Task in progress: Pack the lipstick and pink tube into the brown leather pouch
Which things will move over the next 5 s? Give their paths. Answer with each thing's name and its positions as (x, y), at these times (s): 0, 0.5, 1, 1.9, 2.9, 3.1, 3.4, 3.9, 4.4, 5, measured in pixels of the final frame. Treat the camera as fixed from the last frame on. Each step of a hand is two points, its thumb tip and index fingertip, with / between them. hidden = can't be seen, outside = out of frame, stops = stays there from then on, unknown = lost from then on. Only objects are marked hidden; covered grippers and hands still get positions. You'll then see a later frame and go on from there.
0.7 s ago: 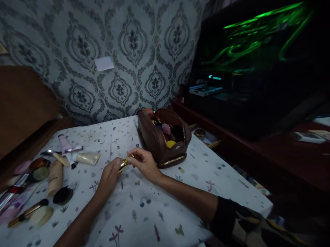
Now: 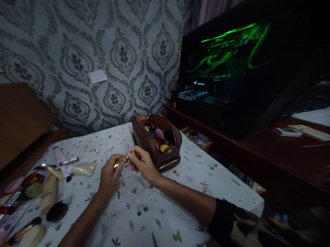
gold lipstick: (124, 159) (131, 151) (137, 157) (154, 142) (169, 143) stops
left hand: (123, 161)/(123, 160) (123, 149)/(128, 156) (139, 153)/(138, 158) (135, 137)/(148, 133) (164, 165)/(168, 156) stops
right hand: (127, 152)/(128, 156) (133, 152)/(131, 145) (146, 151)/(142, 156) (162, 140)/(157, 140) (168, 138)/(170, 139) (171, 139)/(172, 140) (173, 140)/(174, 142) (173, 138)/(173, 140) (177, 138)/(178, 143) (173, 136)/(176, 139)

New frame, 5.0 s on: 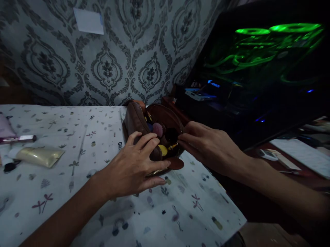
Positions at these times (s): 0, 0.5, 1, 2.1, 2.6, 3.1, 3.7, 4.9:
gold lipstick: (173, 145) (170, 148) (170, 140) (167, 148) (167, 148) (184, 139) (171, 146) hidden
left hand: (164, 179)/(172, 163) (164, 178)/(171, 163) (167, 157)/(166, 142) (171, 157)/(167, 149) (173, 159)/(166, 147) (163, 163)/(167, 162) stops
right hand: (182, 139)/(182, 142) (178, 147)/(174, 145) (173, 139)/(173, 140) (172, 167)/(169, 142) (169, 160)/(168, 147) (188, 141)/(185, 133) (176, 142)/(173, 143) (178, 144)/(177, 147)

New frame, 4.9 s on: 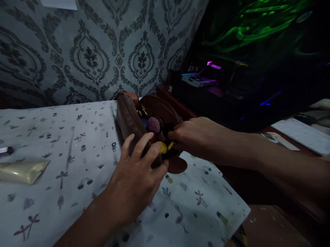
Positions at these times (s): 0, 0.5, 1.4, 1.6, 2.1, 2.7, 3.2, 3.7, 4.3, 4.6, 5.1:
right hand: (178, 140)/(176, 143) (178, 140)/(181, 146) (181, 142)/(181, 148) (181, 142)/(181, 148) (180, 140)/(180, 146) (169, 137)/(175, 145) (173, 143)/(176, 149) (180, 161)/(179, 163) (184, 155)/(176, 150) (175, 133)/(167, 128) (168, 128)/(161, 128)

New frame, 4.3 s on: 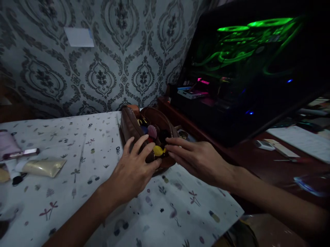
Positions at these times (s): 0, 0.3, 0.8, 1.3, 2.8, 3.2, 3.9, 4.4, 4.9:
right hand: (172, 153)/(167, 150) (167, 137)/(162, 133) (162, 133)/(158, 133) (164, 131)/(159, 134) (163, 141)/(162, 142) (165, 147)/(156, 141) (165, 146)/(155, 140) (164, 143)/(155, 139) (163, 141)/(156, 138)

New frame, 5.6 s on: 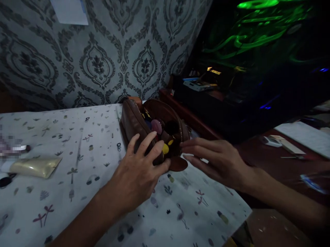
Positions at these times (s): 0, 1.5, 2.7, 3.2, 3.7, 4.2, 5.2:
brown leather pouch: (153, 133) (103, 189) stops
cream-colored squeeze tube: (34, 167) (34, 167) (20, 167) (16, 167) (36, 167) stops
left hand: (158, 169)/(169, 160) (111, 183)/(116, 171) (66, 166)/(52, 155) (52, 168)/(47, 164) (9, 170)/outside (4, 177)/outside outside

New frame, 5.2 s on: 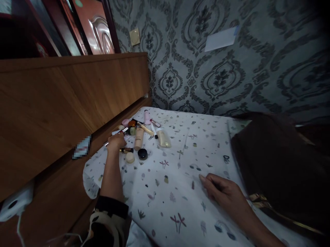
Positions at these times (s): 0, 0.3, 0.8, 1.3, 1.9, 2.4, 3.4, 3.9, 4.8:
pink patterned tube: hidden hidden hidden (181, 160) (211, 174) (212, 173) (209, 170) (211, 173) outside
left hand: (124, 144)/(123, 138) (125, 137)/(124, 134) (145, 122)/(140, 127) (183, 143)/(174, 149) (205, 177)/(200, 177) (202, 175)/(197, 174) (206, 176)/(206, 164) (202, 179)/(202, 168) outside
right hand: (200, 175)/(213, 194) (199, 175)/(212, 194) (200, 176)/(212, 195) (200, 178)/(195, 175) (214, 175)/(211, 168) (223, 171)/(219, 173) (225, 170)/(215, 161) (228, 169)/(219, 168) unknown

